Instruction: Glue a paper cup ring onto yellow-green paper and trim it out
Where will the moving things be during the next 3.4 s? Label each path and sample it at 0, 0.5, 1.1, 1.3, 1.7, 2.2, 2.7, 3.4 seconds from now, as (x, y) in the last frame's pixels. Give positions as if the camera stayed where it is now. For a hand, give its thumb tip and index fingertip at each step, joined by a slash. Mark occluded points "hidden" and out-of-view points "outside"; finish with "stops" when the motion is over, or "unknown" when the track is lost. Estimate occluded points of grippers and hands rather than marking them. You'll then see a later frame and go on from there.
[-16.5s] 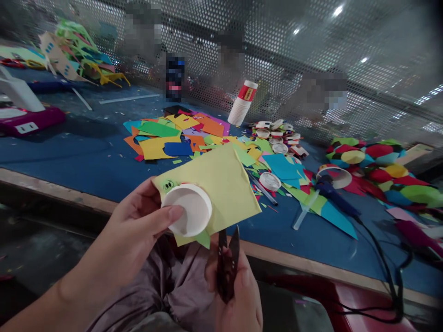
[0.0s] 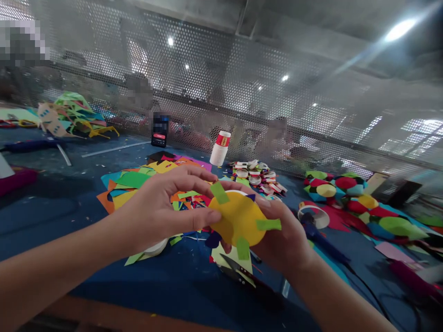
paper cup turtle with drawn shell and yellow base: (239, 219) (216, 202) (218, 214) (218, 215) (217, 214) (216, 211) (217, 210) (258, 177)
left hand: (219, 213)/(217, 202) (206, 202)/(209, 191) (201, 210)/(204, 199) (202, 207)/(205, 200) (203, 212)/(204, 200) (200, 208)/(211, 199) (199, 214)/(200, 204) (172, 207)/(172, 191)
right hand: (249, 191)/(214, 188) (238, 249)/(250, 171) (231, 234)/(241, 212) unknown

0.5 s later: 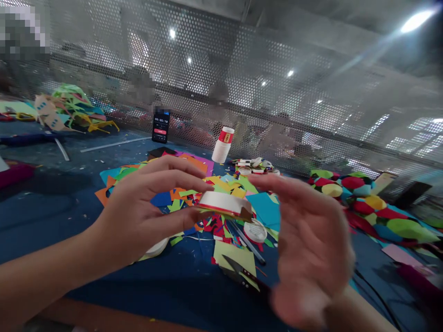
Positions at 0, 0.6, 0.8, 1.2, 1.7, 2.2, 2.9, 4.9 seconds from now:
white paper cup ring with green face on yellow-green paper: (156, 248) (156, 248) (156, 248) (156, 248) (156, 248) (156, 248) (156, 248) (156, 266)
black thread snips: (248, 278) (248, 278) (248, 278) (248, 278) (248, 278) (248, 278) (248, 278) (329, 284)
paper cup turtle with drawn shell and yellow base: (221, 205) (224, 220) (224, 220) (224, 220) (222, 215) (222, 213) (263, 176) hidden
left hand: (211, 204)/(215, 192) (206, 214)/(209, 202) (207, 210)/(210, 202) (208, 216)/(209, 202) (204, 211)/(217, 202) (203, 217)/(204, 207) (173, 207)/(173, 189) (166, 245)/(164, 230)
right hand: (250, 263)/(261, 171) (240, 243)/(252, 218) unknown

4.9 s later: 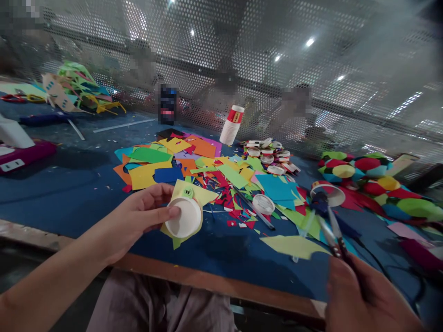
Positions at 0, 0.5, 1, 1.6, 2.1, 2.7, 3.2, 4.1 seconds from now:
black thread snips: (336, 242) (295, 220) (300, 211) (296, 215) (286, 220) (318, 208) (204, 265) (225, 250)
yellow-green paper offcut: (294, 245) (267, 224) (269, 204) (266, 219) (259, 219) (237, 213) stops
left hand: (186, 206)/(181, 199) (192, 208)/(183, 200) (189, 210)/(182, 206) (190, 212)/(181, 207) (192, 215)/(184, 208) (194, 213)/(185, 203) (185, 212)/(179, 202) (192, 219)/(185, 197)
right hand: (310, 251)/(297, 241) (281, 216)/(292, 229) (281, 211)/(293, 234) (279, 216)/(285, 227) (267, 217)/(276, 229) (303, 210)/(300, 210) (209, 248)/(220, 272) (235, 244)/(214, 259)

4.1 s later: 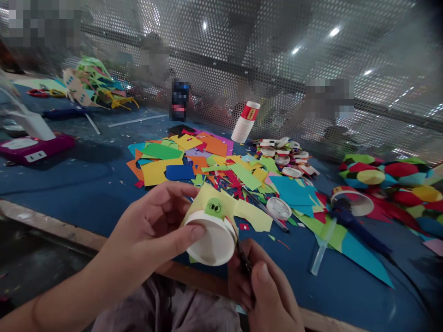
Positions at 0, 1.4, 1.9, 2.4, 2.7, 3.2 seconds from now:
white paper cup ring with green face on yellow-green paper: (210, 235) (219, 263) (212, 265) (213, 270) (209, 266) (207, 264)
black thread snips: (244, 261) hidden hidden (245, 276) (242, 273) (240, 266)
left hand: (209, 224)/(200, 199) (225, 250)/(206, 210) (214, 248)/(206, 208) (213, 255)/(219, 235) (206, 253)/(210, 246) (203, 253)/(211, 245)

